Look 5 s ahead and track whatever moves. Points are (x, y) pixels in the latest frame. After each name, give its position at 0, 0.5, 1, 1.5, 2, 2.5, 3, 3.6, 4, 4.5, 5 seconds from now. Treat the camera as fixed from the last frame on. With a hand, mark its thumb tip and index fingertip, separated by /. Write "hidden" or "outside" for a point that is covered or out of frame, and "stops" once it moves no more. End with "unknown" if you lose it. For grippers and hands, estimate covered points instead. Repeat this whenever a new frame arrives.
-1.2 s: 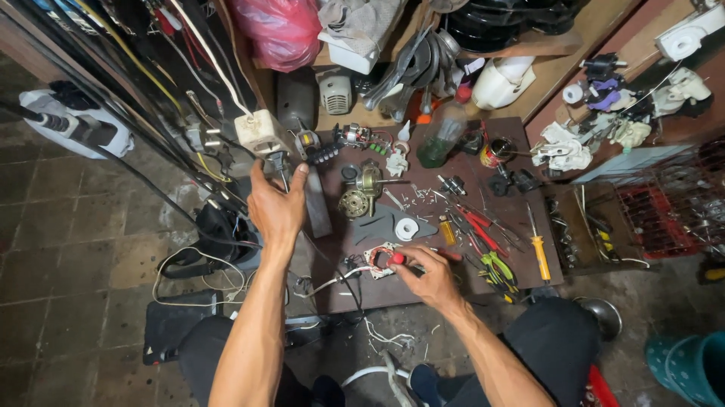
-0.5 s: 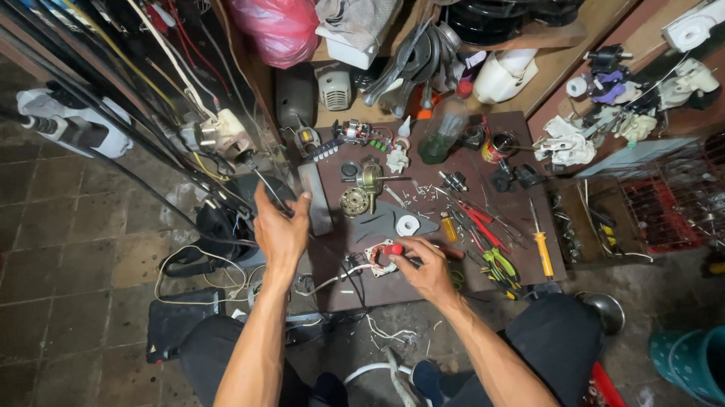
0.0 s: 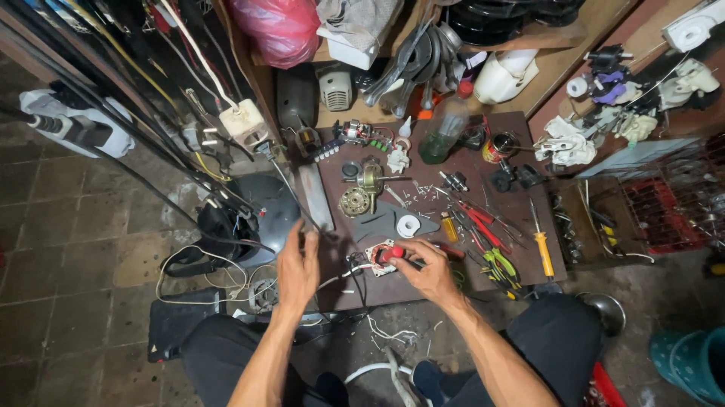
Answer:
red-capped screwdriver: (398, 253) (406, 250) (407, 243) (407, 243) (410, 243) (408, 249) (391, 261) (403, 244) (411, 243) (405, 242) (397, 238)
left hand: (314, 232)/(303, 222) (318, 267)/(311, 266) stops
right hand: (392, 260)/(394, 243) (401, 258)/(403, 242) (403, 250)/(405, 233) (401, 250)/(404, 233) (407, 249)/(408, 234) (405, 257)/(405, 239) (389, 268)/(386, 253) (398, 250)/(401, 234) (409, 251)/(409, 234) (404, 248)/(403, 232) (398, 247)/(399, 227)

